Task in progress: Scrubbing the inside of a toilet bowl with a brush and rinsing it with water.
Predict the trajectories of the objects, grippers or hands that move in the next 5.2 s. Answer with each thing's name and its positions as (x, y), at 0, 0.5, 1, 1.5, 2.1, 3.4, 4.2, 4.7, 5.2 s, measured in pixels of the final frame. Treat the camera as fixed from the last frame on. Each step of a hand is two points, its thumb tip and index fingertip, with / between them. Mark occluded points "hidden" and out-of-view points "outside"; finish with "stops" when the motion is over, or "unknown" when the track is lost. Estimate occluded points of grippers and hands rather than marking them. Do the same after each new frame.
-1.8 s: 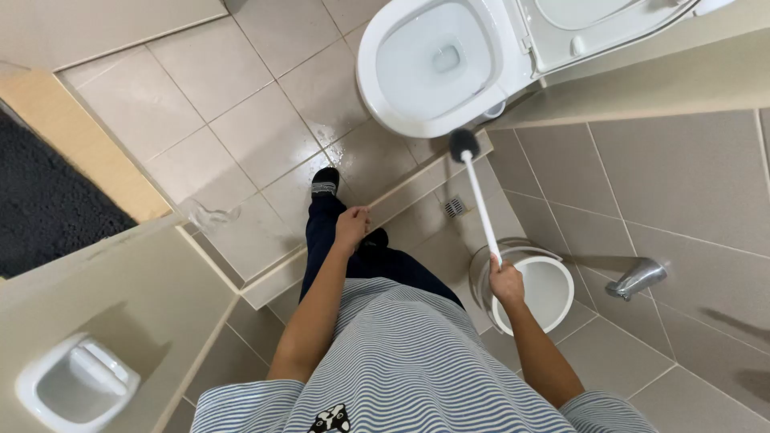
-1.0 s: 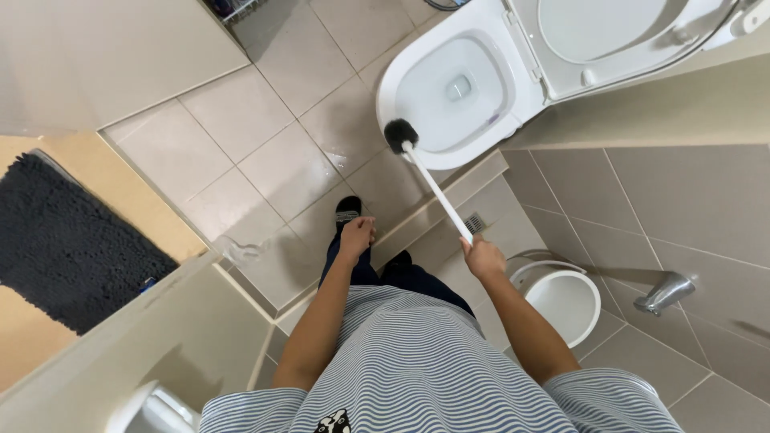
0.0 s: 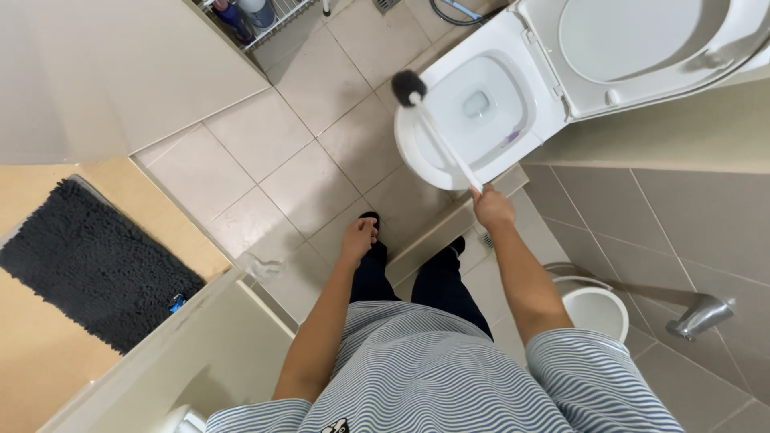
toilet brush with white handle and black bristles: (440, 137) (435, 141) (448, 157) (476, 149) (522, 130) (420, 213) (405, 227) (424, 249) (462, 259)
left hand: (370, 221)/(376, 221) (395, 239)/(399, 240) (419, 243)/(423, 241) (429, 266)/(432, 262) (428, 273)/(431, 272) (426, 253)/(424, 258) (392, 277)/(378, 284) (403, 300)/(388, 305) (437, 302)/(421, 307)
right hand: (472, 187)/(486, 195) (478, 187)/(491, 194) (490, 201)/(502, 201) (509, 198)/(520, 199) (519, 187)/(525, 194) (444, 270)/(439, 272) (467, 261)/(469, 251) (486, 268)/(490, 256) (497, 282)/(502, 271)

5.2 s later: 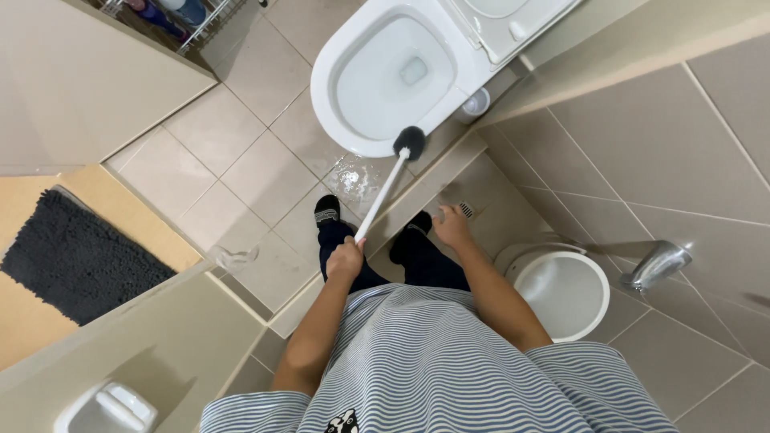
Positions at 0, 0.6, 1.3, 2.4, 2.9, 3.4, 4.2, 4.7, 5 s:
toilet brush with white handle and black bristles: (385, 192) (433, 169) (450, 153) (440, 108) (400, 62) (438, 104) (414, 68) (440, 110) (434, 104)
left hand: (362, 238)/(351, 247) (410, 212)/(395, 217) (429, 190)/(415, 201) (395, 126)/(375, 136) (370, 96)/(357, 115) (402, 140)/(388, 153) (387, 112)/(376, 132) (408, 146)/(395, 158) (410, 135)/(397, 153)
right hand: (434, 216)/(441, 205) (463, 229)/(469, 219) (459, 228)/(465, 223) (446, 207)/(447, 209) (446, 147)/(460, 131) (432, 165)/(446, 151) (431, 169)/(441, 159) (430, 175)/(439, 167) (435, 173)/(442, 168)

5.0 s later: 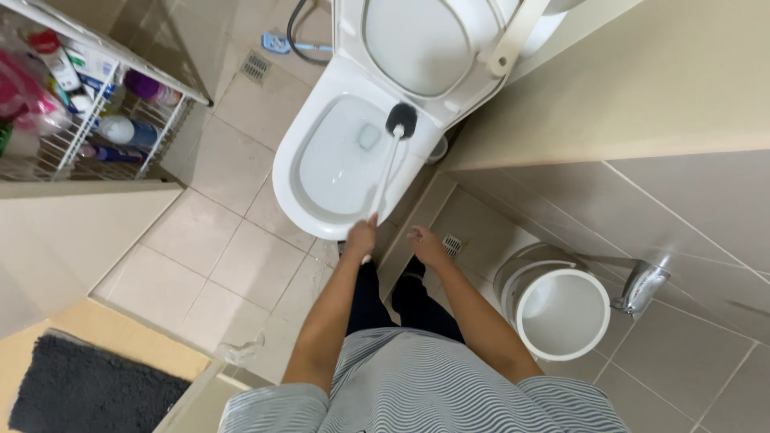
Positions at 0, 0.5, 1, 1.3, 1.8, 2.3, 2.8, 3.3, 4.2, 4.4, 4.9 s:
toilet brush with white handle and black bristles: (386, 176) (388, 175) (386, 192) (384, 190) (363, 211) (348, 227) (354, 228) (362, 226) (388, 221) (389, 221) (390, 212)
white plastic water dipper: (533, 7) (533, 7) outside outside (475, 117) (393, 165) (389, 152) (399, 151) (651, 34) (667, 16) (613, 8)
left hand: (374, 211)/(368, 229) (399, 206)/(400, 215) (398, 225)/(398, 230) (397, 227)/(397, 234) (378, 245)/(381, 254) (365, 269)/(367, 279) (370, 271)/(372, 279) (374, 271)/(374, 280) (390, 251)/(389, 263) (392, 251)/(391, 262) (395, 242)/(394, 254)
right hand: (409, 235)/(414, 225) (473, 90)/(449, 92) (520, 21)/(511, 30) (535, 42)/(527, 49) (478, 176)/(468, 177) (414, 206)/(414, 198) (406, 192)/(414, 180) (413, 187)/(418, 181) (564, 108)/(546, 107) (572, 75)/(555, 82) (548, 69)/(527, 71)

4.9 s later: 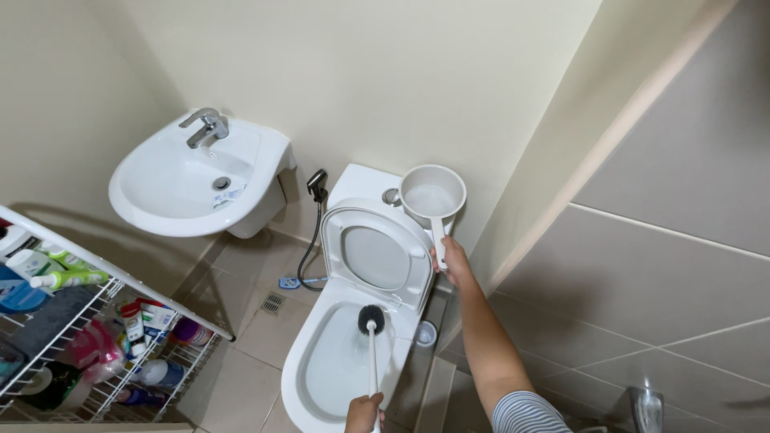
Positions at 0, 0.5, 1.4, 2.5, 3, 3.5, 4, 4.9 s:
toilet brush with white handle and black bristles: (373, 364) (363, 365) (377, 363) (346, 423) (355, 422) (371, 409) (304, 382) (301, 348)
white plastic water dipper: (433, 203) (454, 223) stops
left hand: (381, 393)/(383, 407) (374, 391)/(374, 401) (383, 395)/(379, 398) outside outside outside outside outside
right hand: (446, 237)/(434, 241) (464, 239)/(439, 236) (420, 415)/(426, 412) (403, 422)/(406, 415) outside (380, 425)/outside (312, 398)/(311, 413) (309, 363)/(303, 372)

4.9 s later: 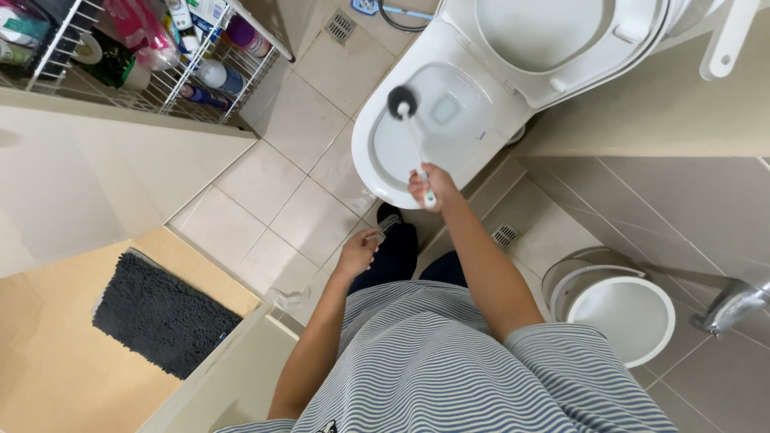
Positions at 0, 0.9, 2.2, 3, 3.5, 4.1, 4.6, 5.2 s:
toilet brush with white handle and black bristles: (416, 144) (460, 122) (396, 181) (405, 176) (448, 223) (477, 202) (471, 211) (519, 165)
left hand: (374, 238)/(377, 232) (374, 243)/(375, 237) (373, 248)/(373, 240) (384, 260)/(383, 253) (402, 265)/(401, 258) (424, 261)/(423, 253) (426, 260)/(424, 253) (426, 255)/(427, 249)
right hand: (421, 164)/(416, 172) (462, 135)/(453, 145) (395, 203)/(395, 207) (404, 193)/(404, 198) (456, 242)/(455, 252) (497, 228)/(500, 228) (502, 239)/(506, 237) (538, 195)/(540, 181)

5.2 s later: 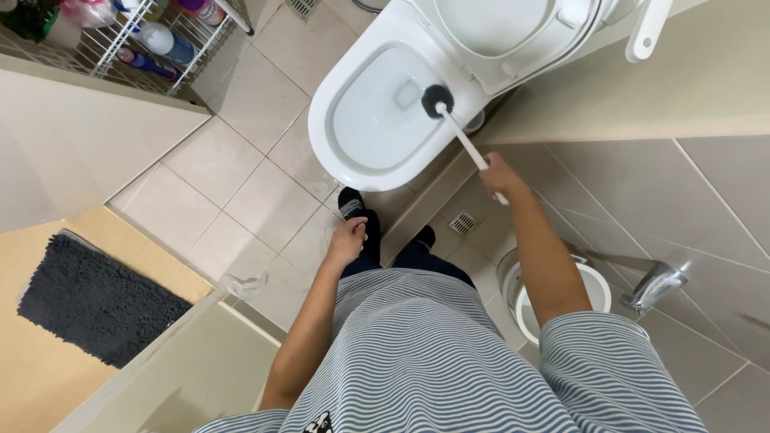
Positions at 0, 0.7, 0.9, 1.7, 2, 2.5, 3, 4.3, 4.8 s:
toilet brush with white handle and black bristles: (466, 143) (411, 101) (399, 86) (367, 150) (394, 106) (371, 131) (361, 159) (362, 177) (373, 196)
left hand: (363, 225)/(366, 220) (342, 228)/(348, 217) (332, 229)/(339, 216) (344, 209)/(345, 199) (339, 202)/(330, 178) (314, 202)/(313, 173) (317, 194)/(308, 169) (346, 213)/(337, 196) (344, 227)/(339, 215)
right hand: (481, 174)/(485, 162) (416, 124)/(415, 119) (396, 105)/(393, 110) (377, 165)/(380, 165) (395, 131)/(399, 127) (375, 155)/(377, 149) (369, 179)/(371, 173) (372, 191)/(373, 187) (385, 220)/(384, 204)

